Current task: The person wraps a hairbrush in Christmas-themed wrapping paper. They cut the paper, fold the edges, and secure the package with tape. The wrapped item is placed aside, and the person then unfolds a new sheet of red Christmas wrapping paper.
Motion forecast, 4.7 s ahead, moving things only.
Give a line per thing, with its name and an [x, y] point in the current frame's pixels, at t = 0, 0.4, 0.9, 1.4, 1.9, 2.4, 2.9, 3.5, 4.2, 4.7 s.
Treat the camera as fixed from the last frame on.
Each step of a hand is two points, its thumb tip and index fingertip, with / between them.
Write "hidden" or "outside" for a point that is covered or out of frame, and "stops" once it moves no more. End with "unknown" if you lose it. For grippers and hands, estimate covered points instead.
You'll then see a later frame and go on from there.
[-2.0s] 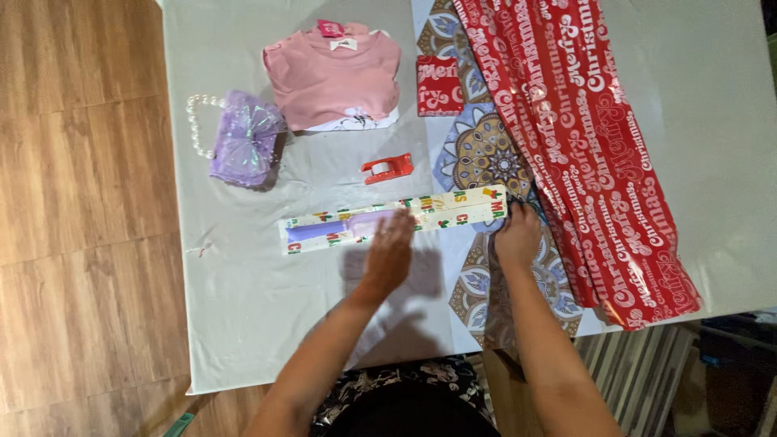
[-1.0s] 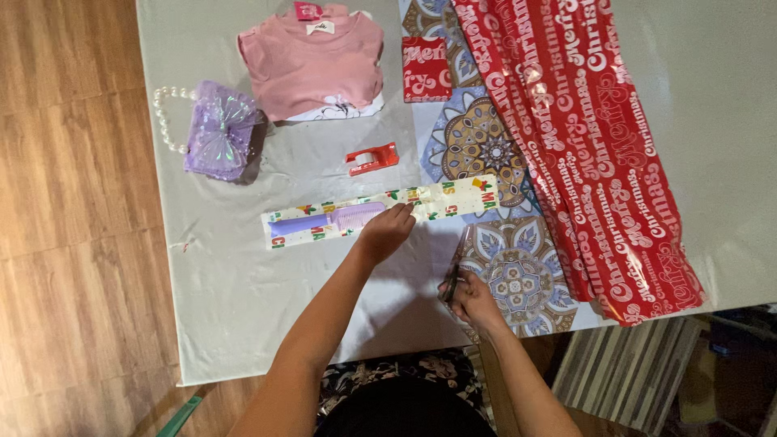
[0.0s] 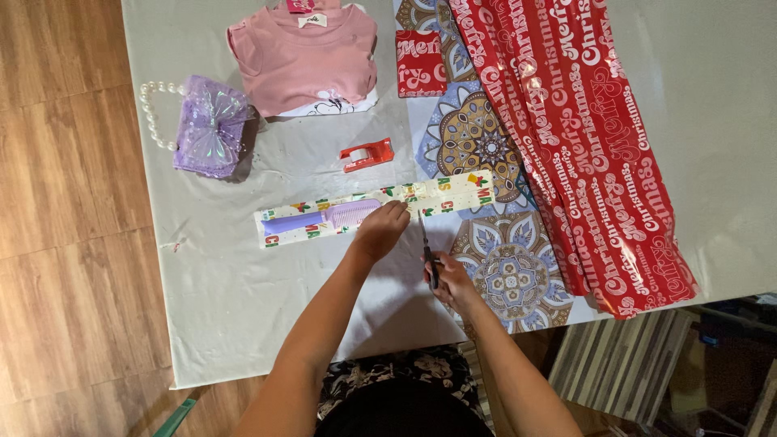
black-handled scissors: [427, 252] [422, 249] [418, 241] [417, 231] [414, 224] [416, 215] [461, 201] hidden hidden hidden
long cream Christmas wrapping paper: [375, 209] [378, 206] [377, 208] [377, 209] [377, 209] [338, 218] stops
left hand: [400, 221]/[402, 216] [400, 221]/[402, 217] [402, 222]/[406, 217] [404, 223]/[406, 218] [404, 222]/[406, 218] [404, 223]/[407, 219] [370, 218]/[370, 213] [367, 168]/[362, 134] [362, 161]/[383, 140] [358, 167]/[379, 148]
right hand: [428, 265]/[423, 261] [428, 259]/[421, 263] [425, 258]/[421, 254] [422, 248]/[419, 247] [419, 240]/[418, 240] [422, 232]/[417, 233] [475, 218]/[484, 212] [381, 151]/[384, 144] [408, 141]/[405, 133] [416, 142]/[413, 142]

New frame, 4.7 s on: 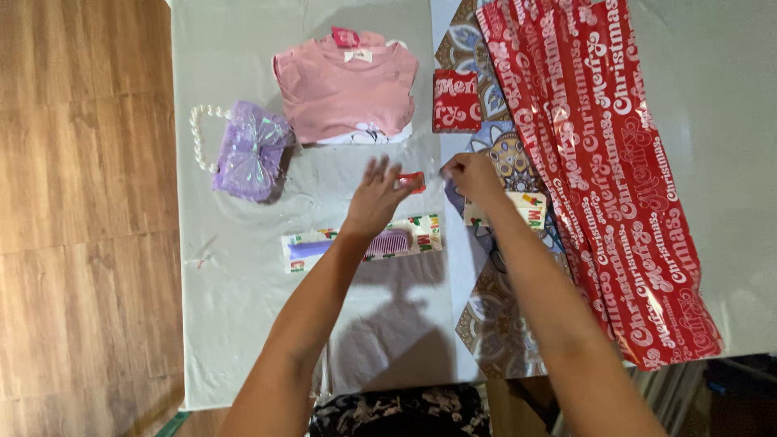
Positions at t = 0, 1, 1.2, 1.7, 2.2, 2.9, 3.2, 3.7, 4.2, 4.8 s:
purple hair comb: [350, 246] [350, 246] [350, 246] [350, 246] [340, 230] [307, 186] stops
long cream Christmas wrapping paper: [362, 243] [362, 243] [362, 243] [365, 241] [363, 240] [348, 221] [348, 221] [348, 221] [348, 221] [354, 230]
left hand: [392, 194]/[417, 177] [421, 255]/[429, 227] [423, 255]/[425, 228] [421, 254]/[418, 226] [356, 234]/[370, 223] [394, 194]/[399, 168] [391, 191]/[399, 177] [386, 195]/[415, 174] [393, 194]/[421, 177] [367, 251]/[368, 223]
right hand: [450, 171]/[446, 171] [436, 224]/[440, 217] [433, 225]/[439, 216] [440, 224]/[452, 212] [433, 226]/[451, 216] [419, 176]/[420, 166] [419, 176]/[418, 178] [438, 171]/[439, 169] [445, 169]/[449, 169] [427, 206]/[424, 201]

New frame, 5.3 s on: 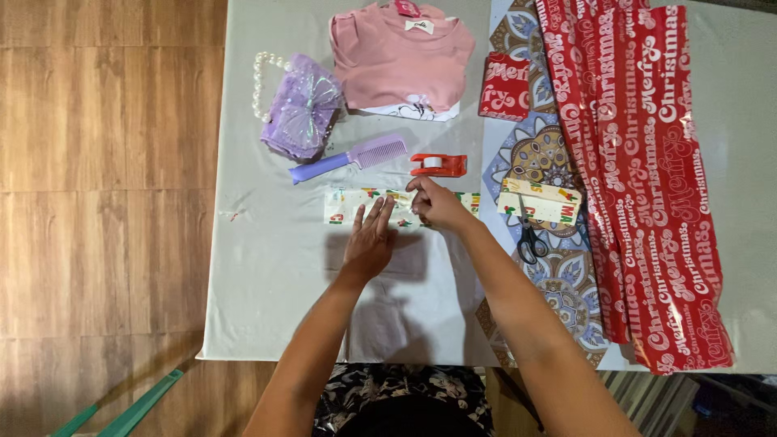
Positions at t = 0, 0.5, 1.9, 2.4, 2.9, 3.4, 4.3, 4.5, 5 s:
red tape dispenser: [438, 165] [438, 165] [438, 165] [430, 177] [425, 179] stops
left hand: [395, 232]/[390, 199] [401, 236]/[404, 206] [415, 215]/[411, 202] [425, 204]/[415, 158] [419, 192]/[414, 169] [410, 188]/[417, 169] [394, 213]/[390, 188] [354, 226]/[349, 200] [336, 221]/[318, 193]
right hand: [414, 208]/[410, 191] [412, 206]/[413, 192] [441, 188]/[450, 180] [444, 188]/[441, 167] [448, 171]/[450, 168] [451, 191]/[448, 171] [430, 205]/[440, 197] [429, 206]/[440, 197] [351, 207]/[357, 195]

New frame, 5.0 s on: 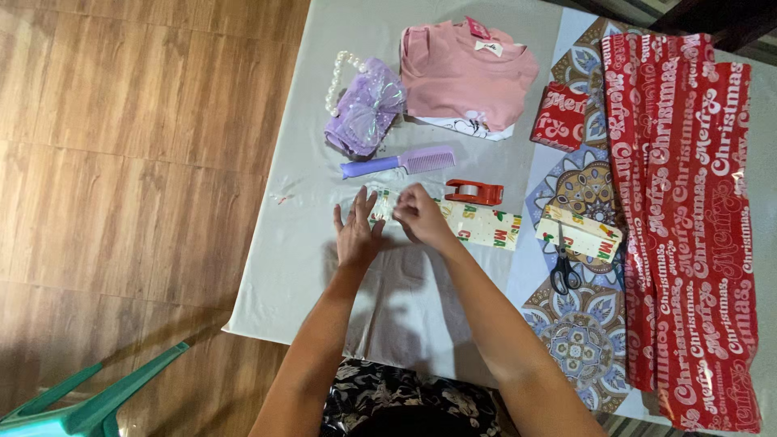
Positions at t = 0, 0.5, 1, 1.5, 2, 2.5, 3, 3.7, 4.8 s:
long cream Christmas wrapping paper: [444, 220] [445, 221] [445, 222] [443, 222] [447, 223] [444, 221] [440, 220] [445, 225] [476, 218]
left hand: [381, 223]/[371, 193] [382, 223]/[369, 194] [378, 222]/[369, 195] [382, 221]/[370, 195] [384, 223]/[376, 195] [424, 233]/[418, 203] [465, 242]/[463, 212] [432, 241]/[437, 198] [446, 243]/[441, 206]
right hand: [397, 212]/[405, 201] [390, 198]/[393, 192] [382, 202]/[391, 191] [383, 208]/[405, 194] [385, 203]/[408, 199] [422, 236]/[431, 208] [479, 240]/[497, 217] [478, 253]/[498, 214] [509, 236]/[520, 210]

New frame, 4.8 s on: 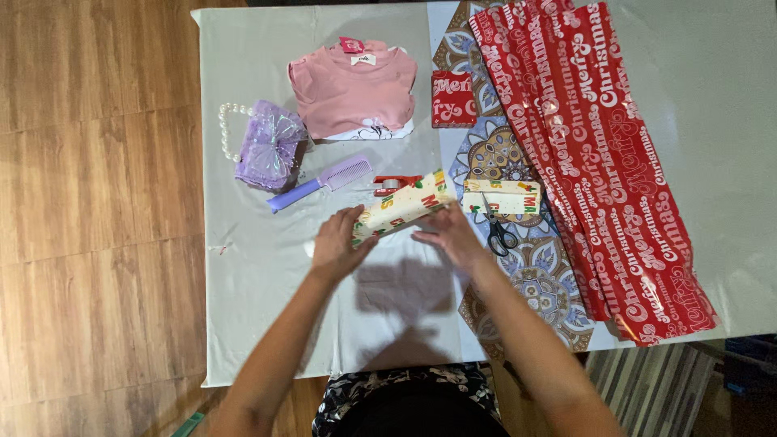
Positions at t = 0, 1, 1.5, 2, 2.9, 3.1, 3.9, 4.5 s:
long cream Christmas wrapping paper: [396, 209] [376, 184] [394, 184] [432, 184] [421, 194] [436, 183] [439, 164] [438, 160]
left hand: [376, 240]/[361, 208] [410, 223]/[408, 190] [392, 238]/[400, 225] [385, 227]/[379, 204] [400, 261]/[404, 259] [419, 245]/[428, 248] [422, 244]/[424, 225] [424, 227]/[418, 225]
right hand: [428, 217]/[437, 190] [439, 208]/[437, 194] [431, 244]/[443, 198] [437, 214]/[438, 208] [419, 242]/[411, 228] [437, 248]/[425, 232] [446, 237]/[446, 233] [445, 227]/[454, 229]

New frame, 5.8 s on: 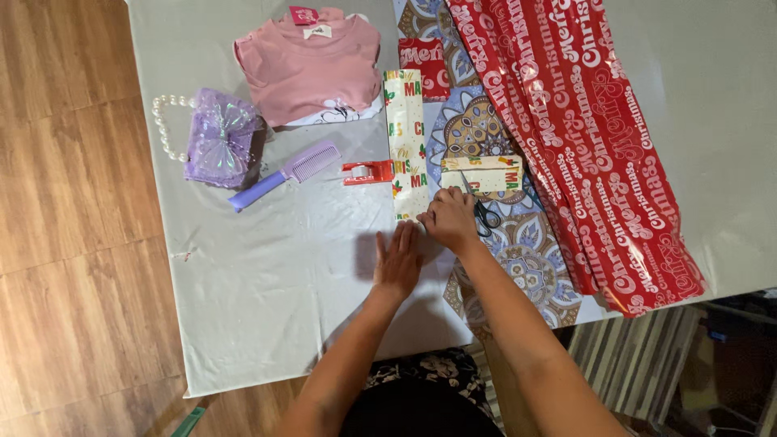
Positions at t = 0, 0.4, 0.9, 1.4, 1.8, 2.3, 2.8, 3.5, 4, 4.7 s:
left hand: [420, 259]/[414, 230] [420, 253]/[409, 224] [417, 251]/[407, 224] [384, 233]/[395, 218] [386, 234]/[397, 219] [385, 238]/[397, 218] [386, 242]/[396, 228] [384, 244]/[393, 221] [383, 248]/[388, 222] [379, 248]/[387, 222]
right hand: [419, 218]/[431, 220] [416, 224]/[434, 219] [432, 219]/[436, 206] [421, 228]/[415, 219] [422, 231]/[416, 224] [420, 232]/[414, 222] [424, 233]/[412, 223] [418, 240]/[403, 224] [414, 245]/[399, 225] [421, 243]/[406, 229]

